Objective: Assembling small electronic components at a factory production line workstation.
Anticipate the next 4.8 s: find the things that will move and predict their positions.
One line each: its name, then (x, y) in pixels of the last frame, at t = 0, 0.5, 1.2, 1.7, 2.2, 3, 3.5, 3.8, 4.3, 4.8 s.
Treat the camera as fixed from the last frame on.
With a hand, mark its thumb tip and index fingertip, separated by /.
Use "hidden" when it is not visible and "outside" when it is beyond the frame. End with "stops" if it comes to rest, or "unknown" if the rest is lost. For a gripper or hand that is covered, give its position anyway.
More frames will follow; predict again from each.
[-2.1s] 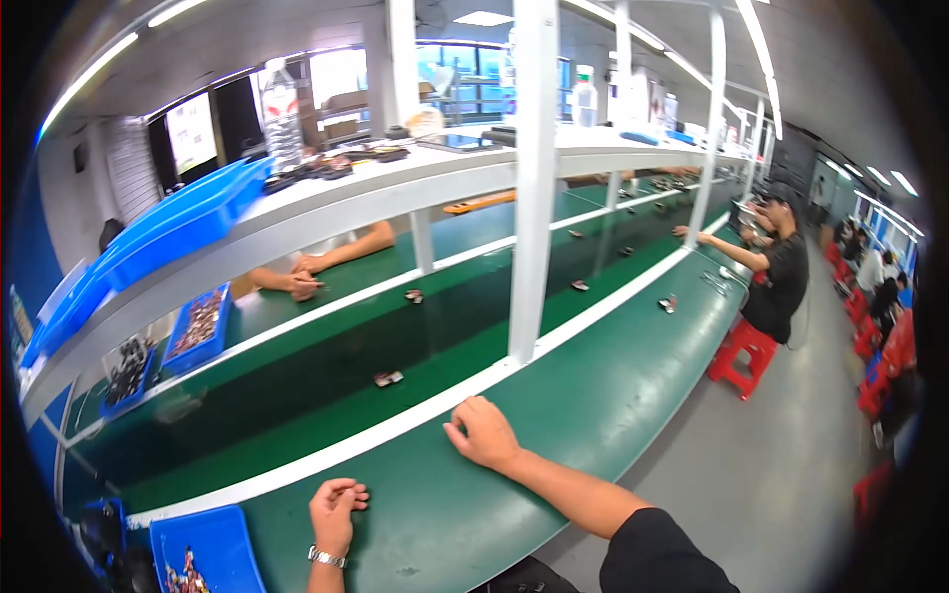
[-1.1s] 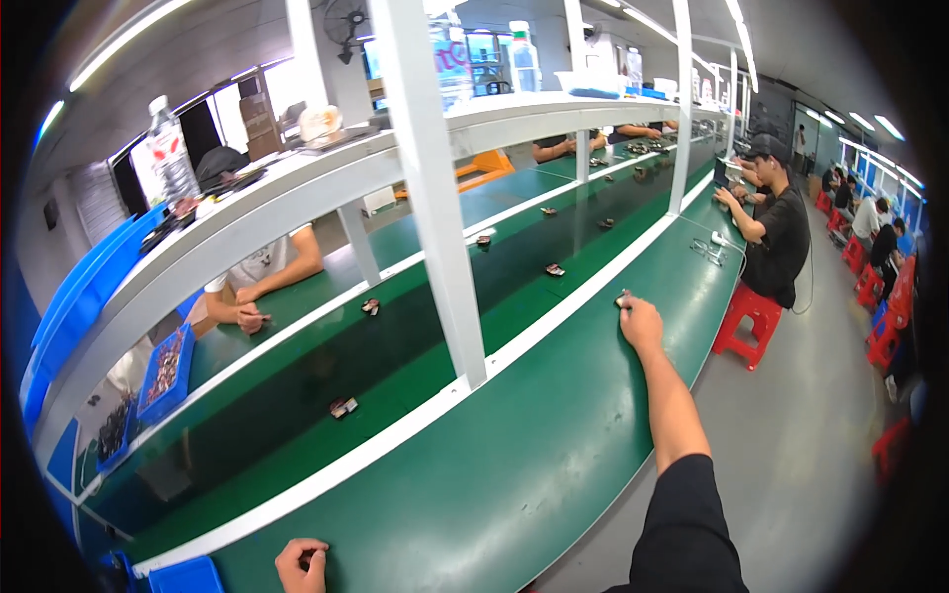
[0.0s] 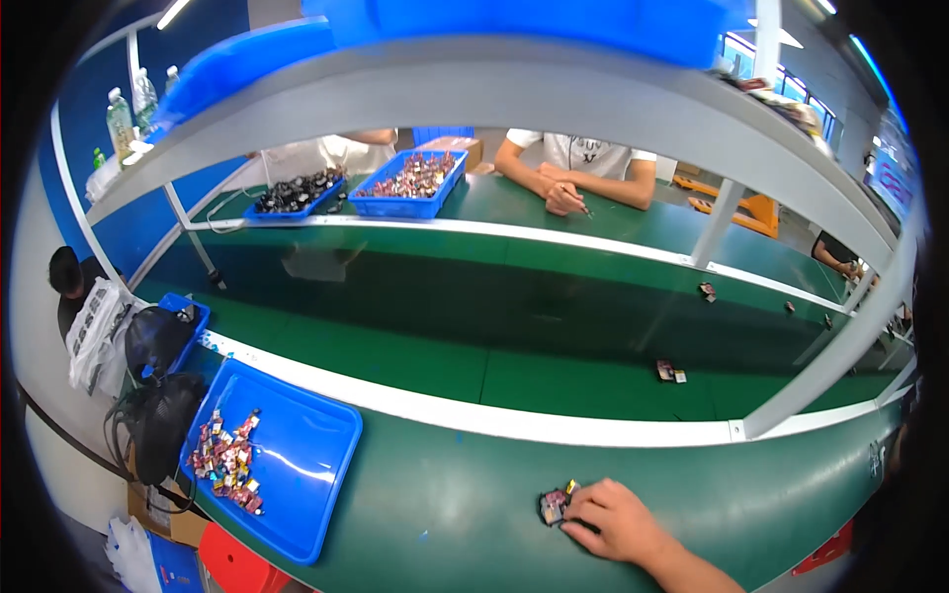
black smartwatch module with circuit board and battery: (556, 506) (560, 521) outside outside (543, 551) (553, 564) (556, 569) (563, 571) stops
left hand: (369, 583)/(375, 586) (395, 561)/(398, 561) outside (537, 474)/(544, 458) (525, 462)/(531, 444) (525, 479)/(534, 456) (525, 479)/(538, 461) (526, 484)/(535, 474) stops
right hand: (564, 526)/(567, 515) (558, 528)/(559, 519) (574, 545)/(590, 527) (549, 520)/(555, 483) (534, 485)/(547, 457) (537, 496)/(536, 485) (544, 489)/(541, 482) stops

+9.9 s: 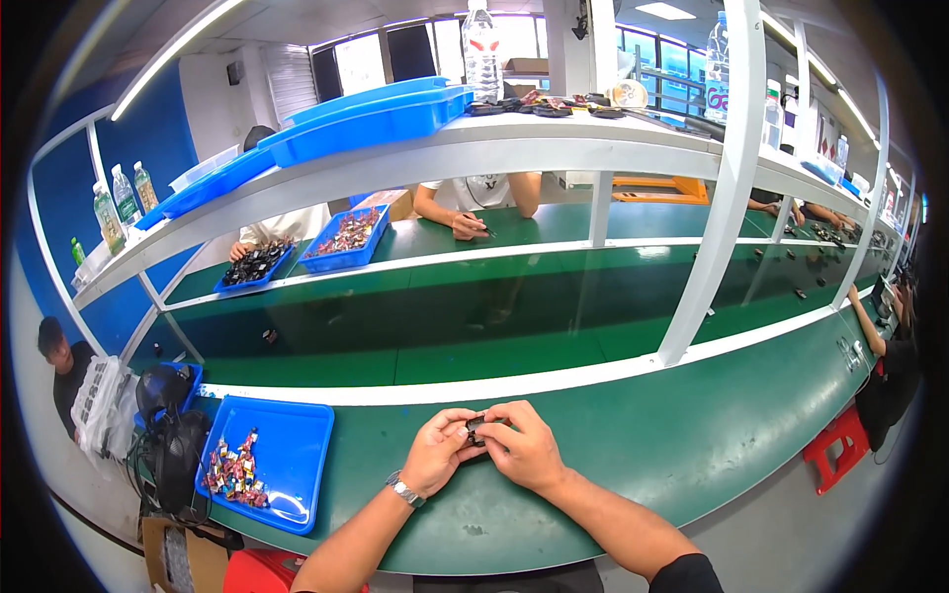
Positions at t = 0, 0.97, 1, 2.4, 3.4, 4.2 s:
black smartwatch module with circuit board and battery: (474, 431) (477, 436) (477, 436) (487, 447) (477, 447) (479, 453)
left hand: (464, 427)/(470, 415) (468, 430)/(474, 419) (469, 430)/(475, 419) (478, 438)/(483, 432) (479, 441)/(480, 437) (480, 447)/(482, 444)
right hand: (487, 436)/(482, 425) (487, 436)/(484, 428) (487, 436)/(485, 427) (490, 441)/(490, 435) (493, 448)/(489, 441) (491, 453)/(490, 446)

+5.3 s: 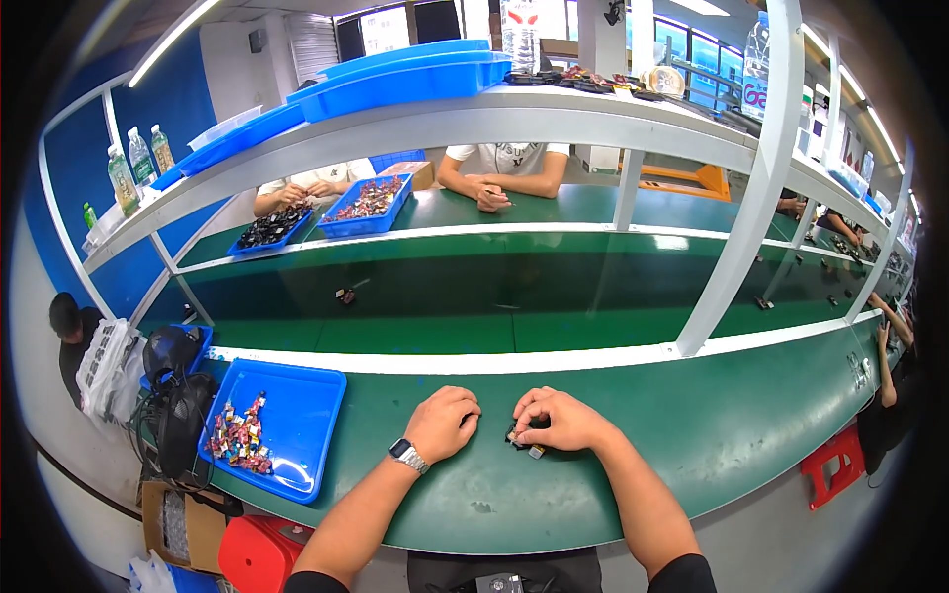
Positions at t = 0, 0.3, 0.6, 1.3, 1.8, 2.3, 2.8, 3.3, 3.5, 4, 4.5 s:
black smartwatch module with circuit board and battery: (346, 296) (346, 296) (342, 294) (367, 300) (460, 357) (494, 386) (483, 391) (488, 394) (489, 399) stops
left hand: (471, 417)/(473, 415) (458, 393)/(461, 388) (366, 309)/(359, 296) (370, 309)/(368, 296) (468, 361)/(464, 339) (484, 371)/(492, 367) (476, 383)/(486, 371) (482, 388)/(492, 374) (483, 392)/(493, 376) (491, 402)/(499, 382) (485, 394)/(493, 381)
right hand: (520, 442)/(520, 437) (520, 417)/(525, 415) (507, 399)/(516, 399) (504, 405)/(509, 400) (499, 394)/(500, 365) (508, 373)/(507, 356) (495, 400)/(482, 382) (498, 408)/(494, 396) (498, 406)/(500, 402) (499, 414)/(497, 407) (496, 405)/(494, 397)

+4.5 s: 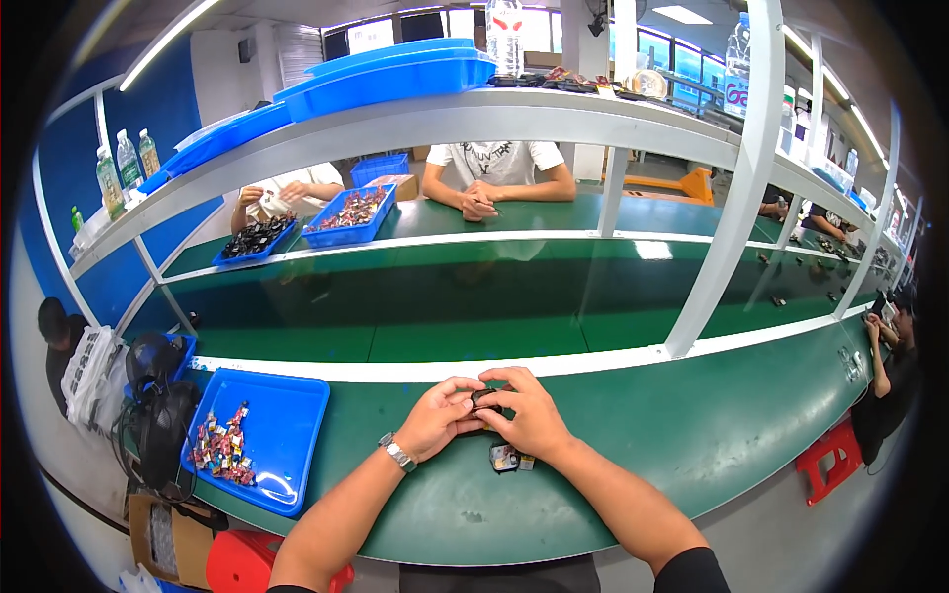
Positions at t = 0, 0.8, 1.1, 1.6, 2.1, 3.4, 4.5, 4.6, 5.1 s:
black smartwatch module with circuit board and battery: (483, 402) (480, 399) (482, 399) (480, 395) (478, 397) (477, 400) (476, 391) (482, 379) (530, 343)
left hand: (471, 401)/(479, 388) (468, 398)/(475, 385) (469, 399)/(475, 386) (466, 396)/(474, 380) (470, 398)/(476, 381) (470, 398)/(477, 384) (459, 391)/(464, 372) (459, 385)/(461, 364) (452, 391)/(458, 385)
right hand: (483, 412)/(482, 403) (482, 410)/(477, 398) (483, 409)/(477, 398) (484, 405)/(482, 395) (486, 407)/(483, 396) (486, 404)/(483, 395) (474, 407)/(471, 385) (483, 390)/(482, 369) (534, 299)/(543, 285)

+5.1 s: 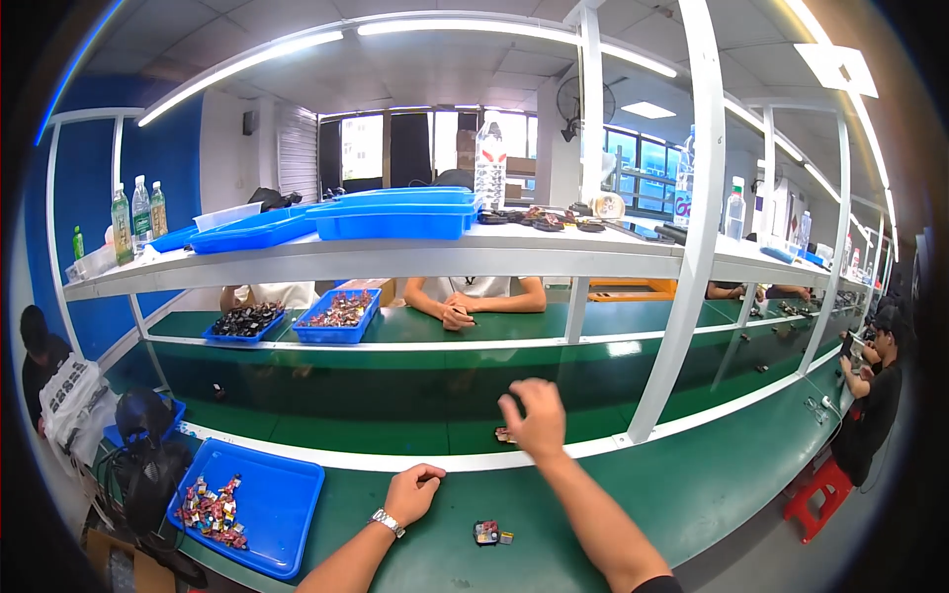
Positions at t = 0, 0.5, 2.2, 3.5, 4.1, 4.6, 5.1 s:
black smartwatch module with circuit board and battery: hidden hidden (462, 483) (532, 500) (526, 507) stops
left hand: (435, 480)/(441, 475) (442, 483)/(447, 478) (455, 481)/(466, 473) (519, 490)/(520, 487) (517, 499)/(520, 495) (515, 500)/(517, 495) (517, 506)/(523, 499)
right hand: (510, 400)/(518, 389) (554, 235)/(556, 224) (493, 494)/(473, 471) (533, 496)/(529, 493) (527, 504)/(524, 500) (528, 506)/(525, 502) (528, 509)/(524, 508)

